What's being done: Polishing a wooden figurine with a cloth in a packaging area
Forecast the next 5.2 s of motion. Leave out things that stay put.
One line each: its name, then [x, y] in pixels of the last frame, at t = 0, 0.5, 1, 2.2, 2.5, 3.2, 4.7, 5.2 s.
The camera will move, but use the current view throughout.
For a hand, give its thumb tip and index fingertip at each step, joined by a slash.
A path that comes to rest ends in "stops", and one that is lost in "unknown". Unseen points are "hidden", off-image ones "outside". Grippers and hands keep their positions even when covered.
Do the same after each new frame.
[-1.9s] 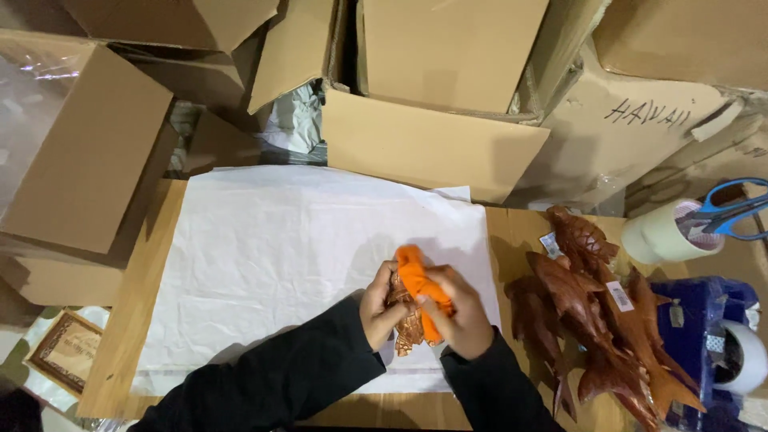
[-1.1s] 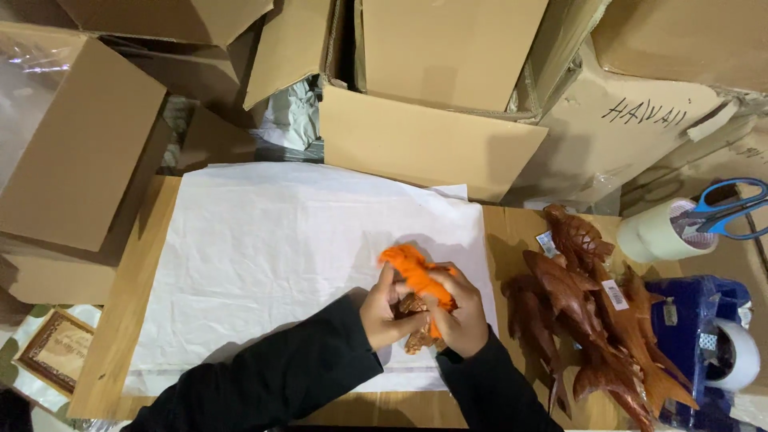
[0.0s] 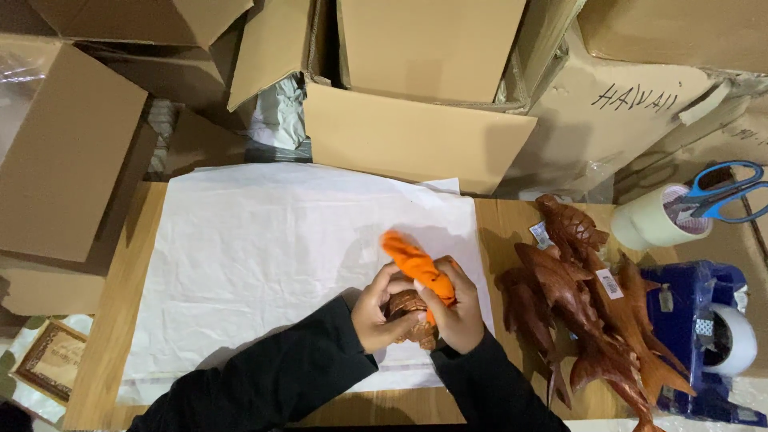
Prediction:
carved wooden turtle figurine: [410, 313] [428, 317] [424, 309] [411, 279] [416, 275] [419, 288] [407, 273] [408, 273]
orange cloth: [421, 271] [465, 267] [445, 273] [435, 265] [446, 271] [461, 274] [474, 272] [467, 260]
left hand: [422, 317]/[413, 263] [433, 347]/[441, 279] [432, 329]/[437, 288] [399, 305]/[402, 257] [408, 298]/[400, 263] [401, 297]/[397, 252] [402, 283]/[394, 252] [406, 286]/[394, 251]
right hand: [419, 283]/[415, 271] [492, 254]/[464, 253] [450, 266]/[461, 291] [455, 276]/[438, 252] [440, 283]/[437, 264] [448, 275]/[453, 289] [495, 278]/[485, 270] [465, 276]/[464, 274]

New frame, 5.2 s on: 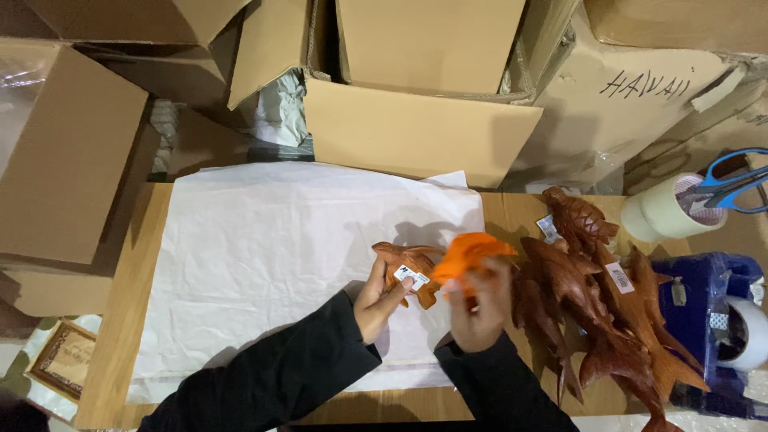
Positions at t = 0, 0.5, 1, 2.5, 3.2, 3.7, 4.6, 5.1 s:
carved wooden turtle figurine: [410, 270] [420, 293] [415, 290] [406, 291] [412, 288] [424, 293] [427, 318] [435, 303]
orange cloth: [469, 257] [446, 273] [444, 280] [441, 278] [452, 271] [468, 275] [441, 274] [466, 268]
left hand: [408, 283]/[397, 248] [415, 293]/[423, 265] [404, 287]/[418, 264] [395, 278]/[412, 274] [396, 273]/[408, 273] [415, 293]/[414, 278] [429, 316]/[429, 297] [428, 330]/[437, 304]
right hand: [467, 274]/[466, 272] [437, 274]/[442, 268] [436, 278]/[440, 272] [435, 278]/[439, 273] [474, 275]/[469, 264] [488, 260]/[471, 269] [460, 259]/[444, 262] [497, 262]/[483, 260]

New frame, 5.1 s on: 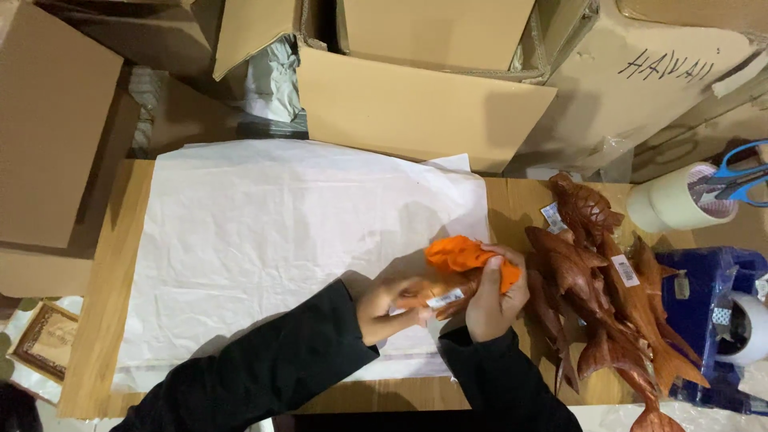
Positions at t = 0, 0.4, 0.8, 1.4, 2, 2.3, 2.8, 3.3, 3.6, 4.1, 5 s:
carved wooden turtle figurine: [437, 298] [424, 281] [413, 274] [413, 252] [420, 255] [423, 259] [411, 252] [423, 262] [421, 266] [430, 284] [436, 289]
orange cloth: [469, 259] [484, 263] [448, 267] [473, 270] [433, 288] [438, 287] [442, 263] [443, 288] [469, 275] [450, 272] [466, 273]
left hand: [429, 325]/[439, 298] [421, 285]/[419, 290] [414, 278]/[418, 251] [411, 271]/[410, 259] [408, 271]/[412, 250] [408, 278]/[414, 252] [401, 270]/[408, 254] [410, 277]/[407, 245] [409, 281]/[413, 255] [419, 293]/[425, 263] [422, 293]/[433, 271]
right hand: [502, 254]/[487, 251] [521, 291]/[523, 243] [439, 276]/[451, 245] [490, 261]/[499, 245] [441, 270]/[463, 250] [451, 264]/[460, 259] [434, 272]/[441, 249] [442, 269]/[458, 263] [485, 263]/[500, 257] [458, 267]/[457, 257] [469, 260]/[456, 251]

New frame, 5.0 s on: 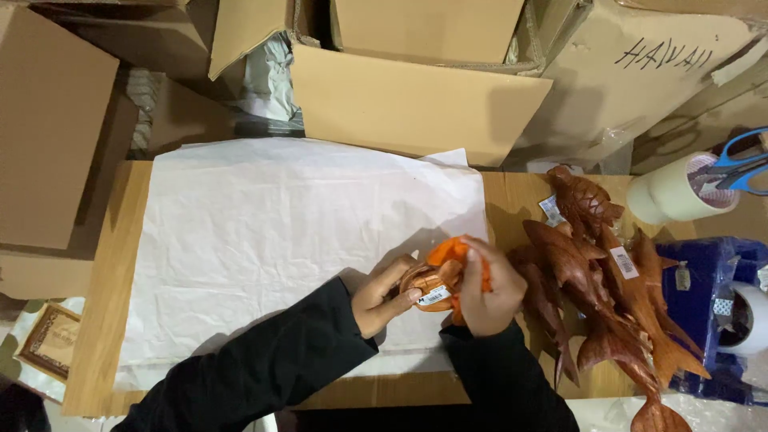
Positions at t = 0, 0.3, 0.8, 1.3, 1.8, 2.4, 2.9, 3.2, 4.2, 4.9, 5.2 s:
carved wooden turtle figurine: [432, 284] [428, 284] [411, 286] [406, 290] [315, 323] [231, 331] [227, 345] [229, 342] [261, 336] [362, 287] [371, 259]
orange cloth: [461, 268] [489, 265] [436, 324] [429, 315] [362, 321] [268, 302] [226, 316] [229, 314] [282, 300] [430, 273] [391, 294]
left hand: [418, 288]/[429, 267] [420, 299]/[431, 266] [400, 284]/[405, 271] [384, 296]/[393, 263] [309, 343]/[306, 286] [227, 337]/[218, 303] [241, 346]/[232, 311] [250, 345]/[234, 310] [253, 329]/[255, 300] [347, 284]/[354, 251] [358, 246]/[367, 227]
right hand: [463, 254]/[451, 245] [532, 251]/[510, 241] [430, 273]/[406, 258] [408, 290]/[411, 252] [338, 316]/[347, 280] [282, 295]/[264, 271] [218, 310]/[201, 310] [232, 284]/[211, 294] [267, 250]/[256, 251] [451, 276]/[445, 229] [401, 257]/[394, 231]

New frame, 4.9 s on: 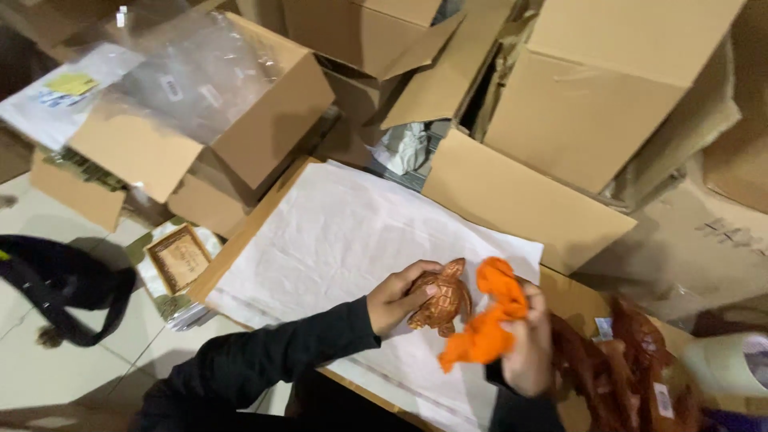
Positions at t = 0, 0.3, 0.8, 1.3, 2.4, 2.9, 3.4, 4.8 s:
carved wooden turtle figurine: [439, 298] [448, 286] [452, 297] [451, 291] [439, 277] [446, 257] [440, 280] [430, 285]
orange cloth: [488, 318] [455, 317] [464, 327] [481, 308] [462, 297] [457, 289] [461, 325] [442, 277]
left hand: [432, 289]/[442, 271] [441, 273]/[451, 264] [444, 288]/[454, 277] [436, 280]/[445, 266] [445, 294]/[453, 267] [428, 258]/[448, 238] [436, 275]/[449, 257] [415, 266]/[448, 270]
right hand: [506, 326]/[513, 290] [473, 292]/[476, 272] [478, 295]/[482, 301] [506, 318]/[514, 313] [490, 300]/[476, 276] [444, 314]/[448, 284] [468, 300]/[462, 298] [433, 301]/[435, 281]

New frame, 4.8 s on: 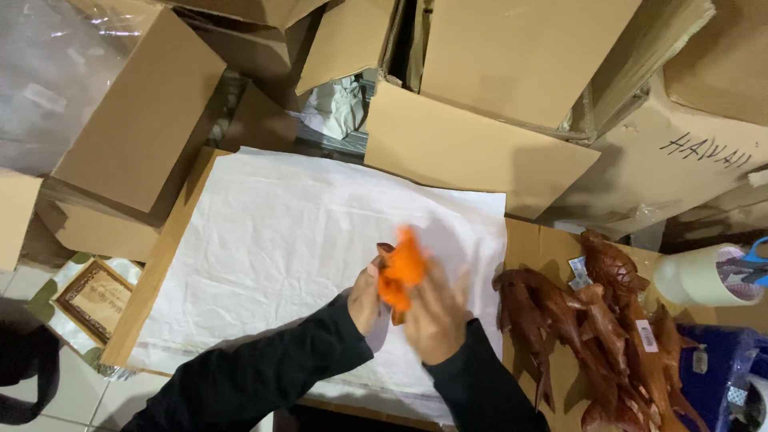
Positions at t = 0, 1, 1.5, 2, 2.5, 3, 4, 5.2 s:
carved wooden turtle figurine: [391, 278] [396, 288] [397, 287] [391, 277] [380, 251] [388, 265] [394, 267] [396, 289]
orange cloth: [402, 270] [418, 266] [424, 270] [430, 271] [454, 278] [409, 267] [464, 288] [420, 256]
left hand: [370, 264]/[408, 253] [375, 257]/[411, 263] [379, 254]/[410, 271] [366, 248]/[404, 262] [347, 233]/[396, 232] [378, 262]/[402, 237] [366, 244]/[393, 235] [385, 261]/[409, 247]
right hand: [398, 298]/[394, 278] [418, 303]/[415, 263] [428, 284]/[426, 266] [428, 285]/[430, 264] [457, 292]/[476, 275] [407, 295]/[401, 267] [421, 332]/[455, 298] [418, 289]/[411, 267]

